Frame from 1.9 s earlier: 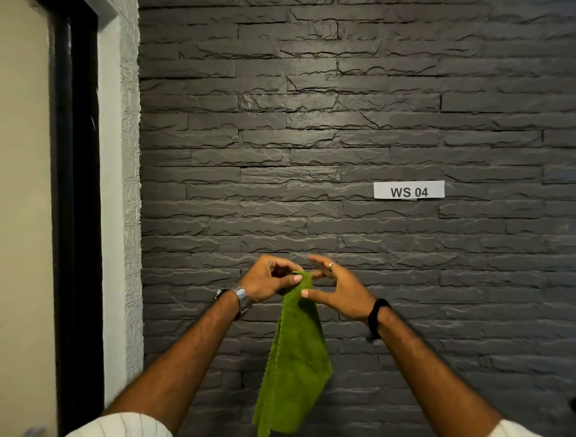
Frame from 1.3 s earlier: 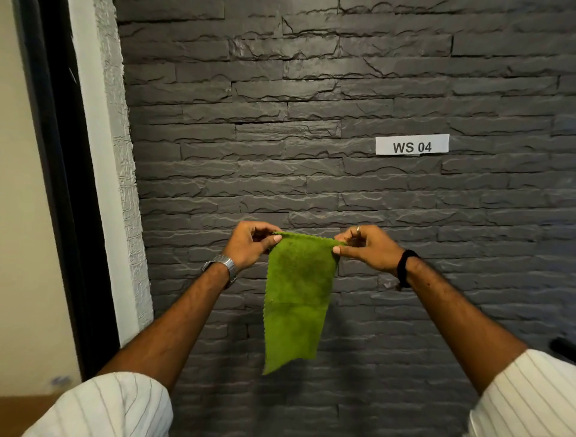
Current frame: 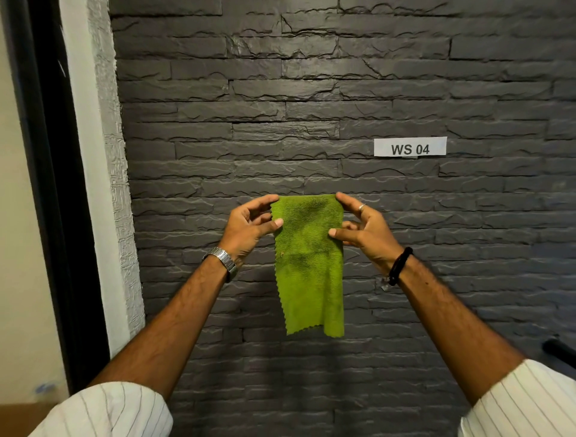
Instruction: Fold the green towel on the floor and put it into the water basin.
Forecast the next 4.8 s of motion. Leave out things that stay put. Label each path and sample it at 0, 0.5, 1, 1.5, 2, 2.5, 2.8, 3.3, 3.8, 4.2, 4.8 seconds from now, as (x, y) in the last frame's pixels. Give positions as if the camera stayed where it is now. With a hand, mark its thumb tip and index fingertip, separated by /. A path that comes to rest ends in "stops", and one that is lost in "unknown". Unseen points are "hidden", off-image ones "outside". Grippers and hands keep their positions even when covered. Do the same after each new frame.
green towel: (311, 263) (310, 260) (327, 274) (335, 285) (313, 270) (309, 264) (302, 266) (298, 262) (304, 249) (305, 241) (303, 225)
left hand: (279, 225)/(278, 204) (283, 242)/(274, 210) (301, 261)/(297, 244) (306, 261)/(298, 244) (283, 242)/(278, 225) (284, 245)/(286, 224) (275, 237)/(279, 224) (271, 227)/(275, 225) (279, 210)/(268, 207) (272, 222)/(279, 215) (277, 229)/(267, 203)
right hand: (331, 234)/(333, 198) (330, 243)/(328, 211) (333, 246)/(330, 212) (336, 254)/(330, 221) (337, 255)/(338, 223) (339, 249)/(336, 232) (339, 240)/(339, 236) (338, 231)/(338, 232) (347, 220)/(334, 212) (331, 237)/(333, 207) (333, 237)/(330, 209)

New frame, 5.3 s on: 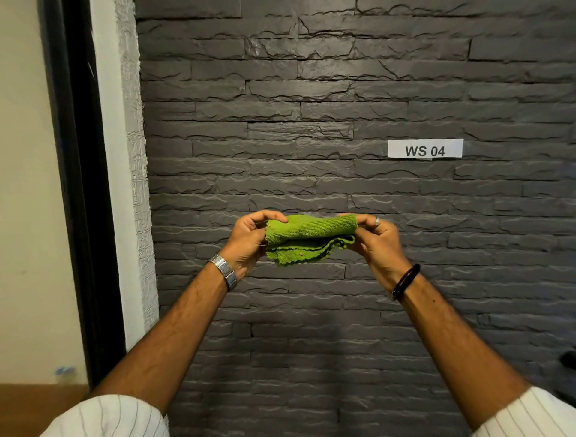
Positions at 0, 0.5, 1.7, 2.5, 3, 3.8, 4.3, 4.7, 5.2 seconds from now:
green towel: (309, 236) (313, 249) (333, 274) (434, 321) outside hidden hidden hidden hidden
left hand: (282, 230)/(287, 223) (291, 236)/(292, 231) (313, 273)/(314, 270) (409, 291)/(409, 315) outside unknown
right hand: (347, 228)/(340, 220) (340, 241)/(340, 240) (351, 263)/(356, 249) (476, 312)/(475, 321) outside unknown

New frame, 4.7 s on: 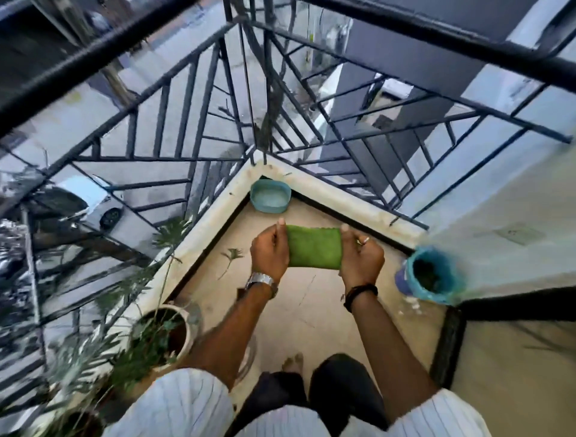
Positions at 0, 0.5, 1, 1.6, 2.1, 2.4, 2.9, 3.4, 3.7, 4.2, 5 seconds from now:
green towel: (314, 247) (297, 178) (274, 195) (269, 195) (269, 180) (267, 187) stops
left hand: (279, 217)/(278, 243) (284, 176)/(279, 188) (264, 196)/(263, 202) (260, 192)/(260, 198) (263, 190)/(263, 186) (261, 195)/(260, 191) (265, 201)/(257, 195) (267, 200)/(260, 192) (272, 202)/(264, 199) (273, 202)/(263, 194) (274, 203)/(260, 198)
right hand: (344, 221)/(340, 230) (307, 171)/(309, 179) (281, 192)/(281, 191) (278, 197)/(276, 197) (277, 177)/(272, 178) (274, 187)/(269, 188) (271, 201)/(266, 198) (269, 206)/(261, 197) (275, 203)/(272, 190) (273, 201)/(267, 189) (280, 197)/(271, 189)

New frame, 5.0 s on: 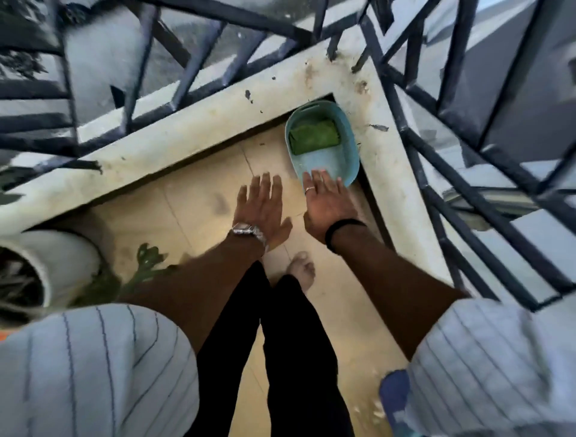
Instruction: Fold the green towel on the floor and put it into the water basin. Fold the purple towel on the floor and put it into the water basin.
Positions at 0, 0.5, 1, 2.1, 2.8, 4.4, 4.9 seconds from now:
left hand: (288, 219)/(271, 179) outside outside outside outside outside outside
right hand: (312, 210)/(310, 173) outside/(19, 393) outside outside outside unknown

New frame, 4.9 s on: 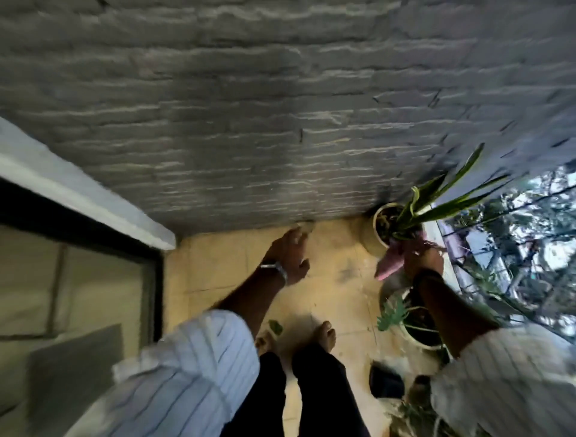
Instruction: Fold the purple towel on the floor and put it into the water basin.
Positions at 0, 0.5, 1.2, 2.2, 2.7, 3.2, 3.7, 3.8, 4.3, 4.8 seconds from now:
purple-pink towel: (392, 260) (284, 228) (256, 157) outside outside outside outside outside hidden hidden
left hand: (307, 255)/(303, 226) (298, 205)/(295, 192) (214, 1)/outside unknown
right hand: (409, 242)/(409, 249) (310, 196)/(305, 194) (304, 42)/(368, 16) unknown

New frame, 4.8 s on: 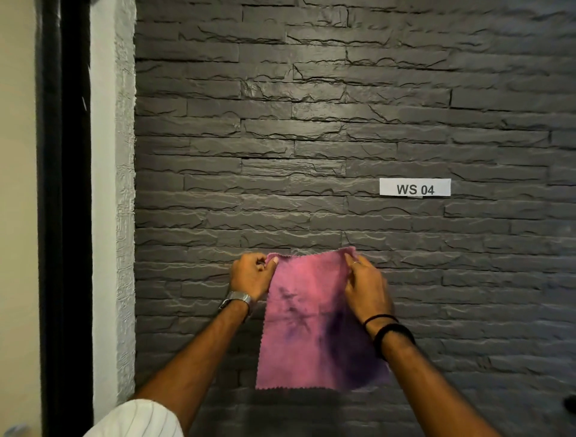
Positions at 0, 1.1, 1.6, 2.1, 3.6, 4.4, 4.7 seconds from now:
purple-pink towel: (315, 323) (303, 344) (305, 351) (304, 358) (297, 323) stops
left hand: (275, 258)/(267, 271) (299, 262)/(296, 264) (295, 264)/(298, 267) (308, 262)/(303, 271) (261, 268)/(266, 254) (280, 282)/(282, 270) (280, 285)/(280, 271)
right hand: (350, 271)/(344, 252) (310, 267)/(305, 254) (306, 279)/(315, 247) (301, 292)/(319, 251) (332, 273)/(324, 258) (330, 283)/(327, 265) (335, 292)/(327, 282)

